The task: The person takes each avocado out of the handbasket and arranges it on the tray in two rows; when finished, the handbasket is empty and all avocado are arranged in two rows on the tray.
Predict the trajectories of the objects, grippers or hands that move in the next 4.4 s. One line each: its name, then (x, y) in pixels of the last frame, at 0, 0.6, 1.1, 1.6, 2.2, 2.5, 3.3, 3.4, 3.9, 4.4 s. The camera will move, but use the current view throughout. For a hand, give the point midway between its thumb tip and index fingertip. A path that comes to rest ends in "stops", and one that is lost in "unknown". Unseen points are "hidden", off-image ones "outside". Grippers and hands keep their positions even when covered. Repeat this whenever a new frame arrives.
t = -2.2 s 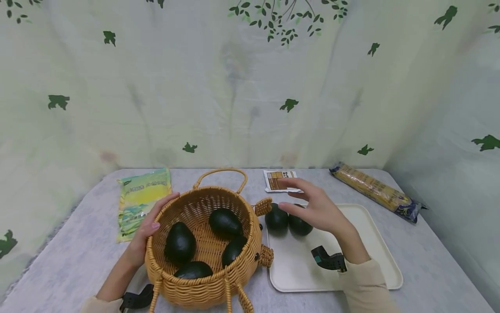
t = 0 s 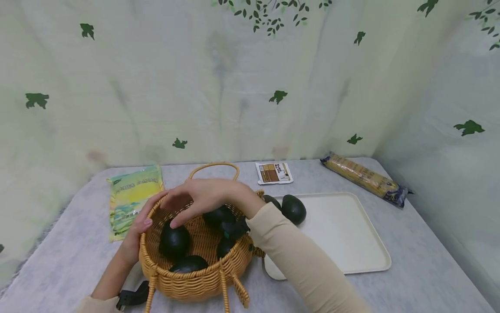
dark green avocado: (175, 241) (175, 241) (174, 240) (175, 247) (175, 251) (175, 251) (181, 242) (180, 241) (172, 236) (177, 228)
right hand: (159, 216) (164, 224) (165, 226) (171, 231) (174, 239) (172, 239) (172, 230) (172, 228) (166, 220) (172, 213)

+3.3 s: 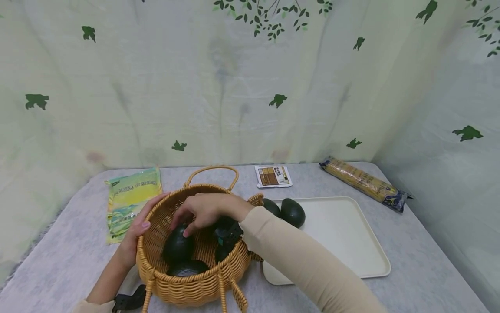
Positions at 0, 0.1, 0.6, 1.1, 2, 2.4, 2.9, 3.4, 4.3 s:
dark green avocado: (179, 245) (179, 244) (169, 240) (174, 232) (192, 227) (204, 220) (219, 210) (238, 203) (271, 205)
right hand: (171, 233) (171, 231) (164, 223) (171, 216) (192, 211) (205, 203) (223, 192) (244, 189) (278, 193)

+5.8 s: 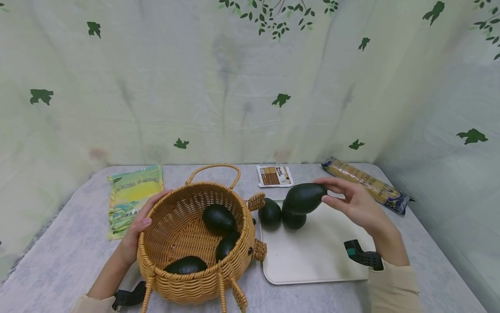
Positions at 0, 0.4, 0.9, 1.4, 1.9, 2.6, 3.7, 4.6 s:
dark green avocado: (305, 198) (315, 198) (340, 248) (340, 248) (340, 248) (348, 232) (334, 220) (317, 209)
right hand: (312, 191) (320, 191) (324, 197) (319, 198) (327, 202) (334, 214) (320, 207) (306, 195)

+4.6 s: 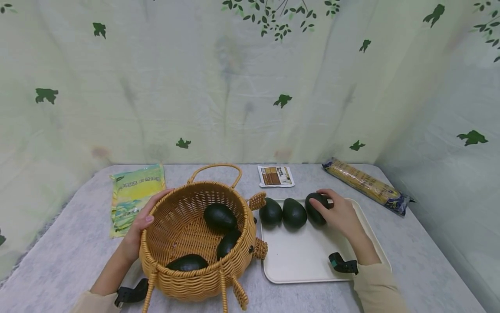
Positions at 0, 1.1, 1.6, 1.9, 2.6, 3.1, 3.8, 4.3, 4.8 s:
right hand: (307, 195) (312, 193) (292, 186) (276, 182) (231, 187) (195, 204) (170, 234) (171, 247) (174, 258)

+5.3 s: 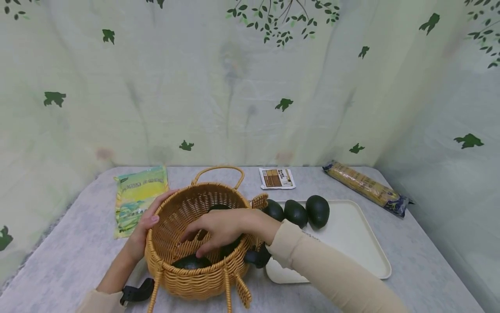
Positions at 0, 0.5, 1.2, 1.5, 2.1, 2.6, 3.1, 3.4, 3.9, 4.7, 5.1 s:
dark green avocado: (221, 217) (221, 217) (221, 217) (221, 217) (221, 217) (218, 224) (209, 229) (204, 230) (203, 230) (203, 235) (200, 234)
right hand: (182, 248) (181, 219) (179, 216) (177, 216) (187, 220) (198, 229) (191, 228) (186, 228) (187, 224) (189, 229) (187, 228)

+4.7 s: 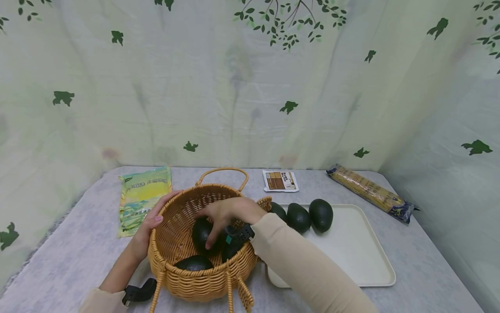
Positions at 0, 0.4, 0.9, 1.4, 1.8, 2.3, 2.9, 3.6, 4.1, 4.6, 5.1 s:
dark green avocado: (207, 237) (205, 235) (194, 223) (192, 220) (198, 220) (205, 221) (214, 221) (232, 224) (250, 227) (267, 232) (283, 235)
right hand: (192, 230) (190, 229) (183, 217) (182, 213) (187, 212) (193, 214) (203, 214) (223, 218) (242, 221) (262, 226) (275, 229)

